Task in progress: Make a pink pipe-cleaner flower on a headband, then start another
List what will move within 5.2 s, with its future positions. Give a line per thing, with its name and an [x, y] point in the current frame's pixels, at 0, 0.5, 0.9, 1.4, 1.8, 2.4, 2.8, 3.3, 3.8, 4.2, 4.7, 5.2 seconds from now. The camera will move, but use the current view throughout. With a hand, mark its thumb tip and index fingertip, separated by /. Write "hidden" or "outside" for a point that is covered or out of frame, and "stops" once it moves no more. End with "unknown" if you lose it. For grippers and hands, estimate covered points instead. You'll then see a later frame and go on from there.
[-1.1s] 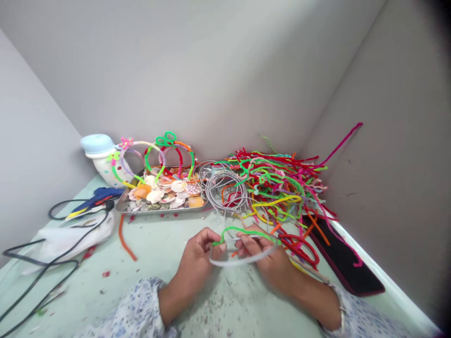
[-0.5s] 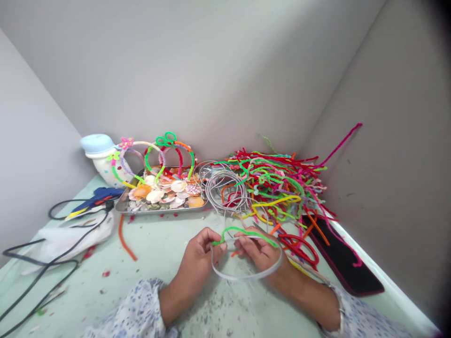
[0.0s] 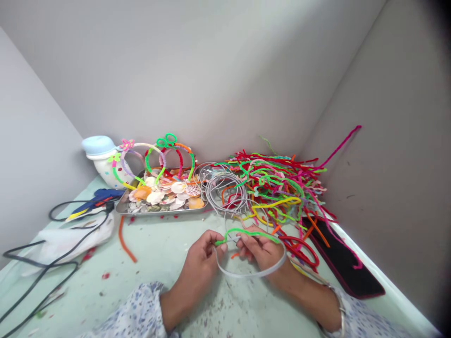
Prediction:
plain white plastic headband: [251, 275] [249, 277] [244, 286] [239, 297] [245, 294] [247, 286] [242, 275] [236, 291] [233, 296] [238, 263] [246, 239] [247, 233]
green pipe cleaner: [248, 233] [247, 228] [245, 228] [244, 230] [248, 230] [243, 215] [243, 217] [242, 218] [242, 221] [242, 217] stops
left hand: [227, 244]/[225, 245] [227, 242]/[224, 246] [226, 243]/[223, 250] [223, 243]/[222, 251] [228, 247]/[226, 253] [229, 245]/[225, 252] [227, 243]/[224, 255] [225, 243]/[221, 257] [224, 245]/[221, 257] [227, 242]/[225, 255] [228, 246]/[226, 243] [228, 246]/[230, 244]
right hand: [243, 233]/[239, 243] [243, 235]/[236, 238] [243, 242]/[236, 244] [243, 246]/[235, 251] [240, 253]/[231, 235] [238, 248]/[235, 242] [239, 249]/[236, 250] [240, 252]/[235, 255] [239, 257]/[233, 259] [240, 250]/[237, 254] [241, 240]/[241, 249] [241, 240]/[241, 249]

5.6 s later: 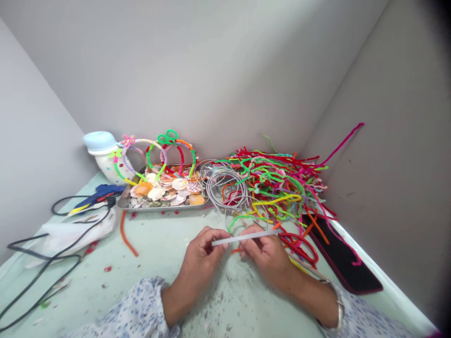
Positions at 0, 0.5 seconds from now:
plain white plastic headband: [245, 238] [248, 246]

